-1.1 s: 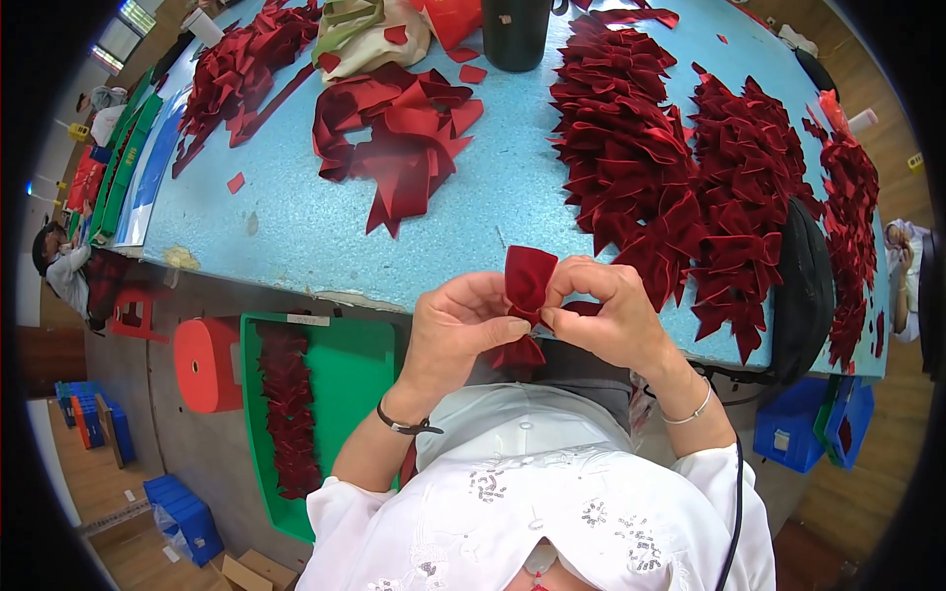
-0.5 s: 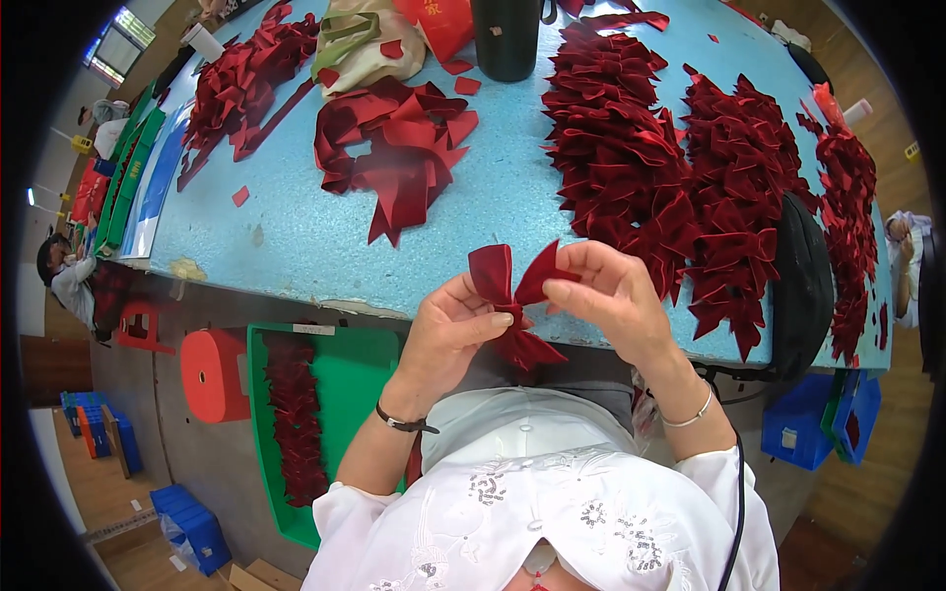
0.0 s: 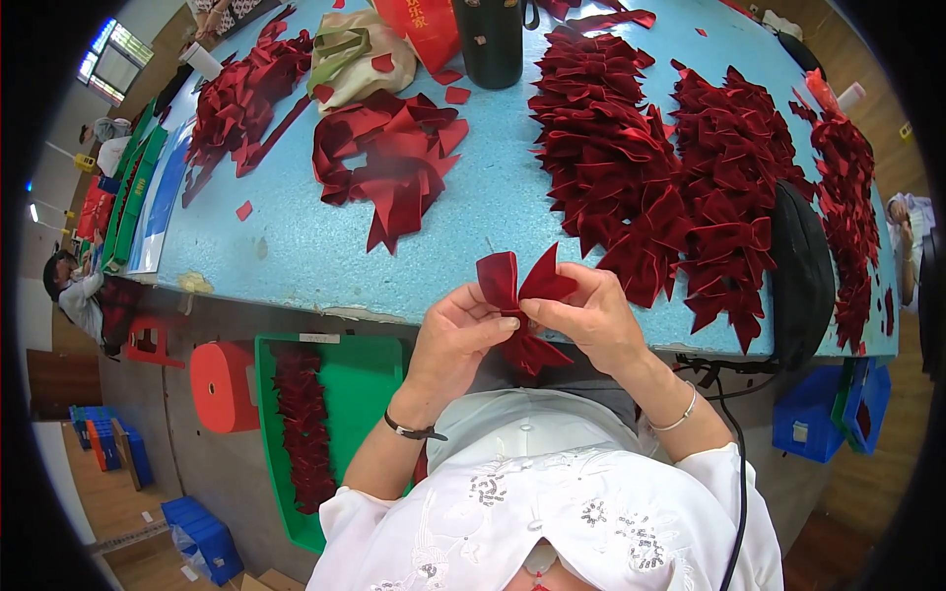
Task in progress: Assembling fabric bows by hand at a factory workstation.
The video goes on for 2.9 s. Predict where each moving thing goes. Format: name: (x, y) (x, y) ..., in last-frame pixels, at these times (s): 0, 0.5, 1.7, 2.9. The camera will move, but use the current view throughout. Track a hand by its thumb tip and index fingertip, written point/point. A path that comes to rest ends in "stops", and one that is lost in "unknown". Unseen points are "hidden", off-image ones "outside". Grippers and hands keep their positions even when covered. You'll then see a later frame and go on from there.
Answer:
dark red velvet bow: (520, 312) (522, 312) (508, 307) (514, 281)
left hand: (507, 323)/(511, 290) (512, 326)/(515, 294) (508, 314)/(506, 278) (500, 269)/(507, 259)
right hand: (534, 305)/(527, 294) (529, 305)/(523, 297) (549, 241)/(542, 241) (559, 255)/(550, 263)

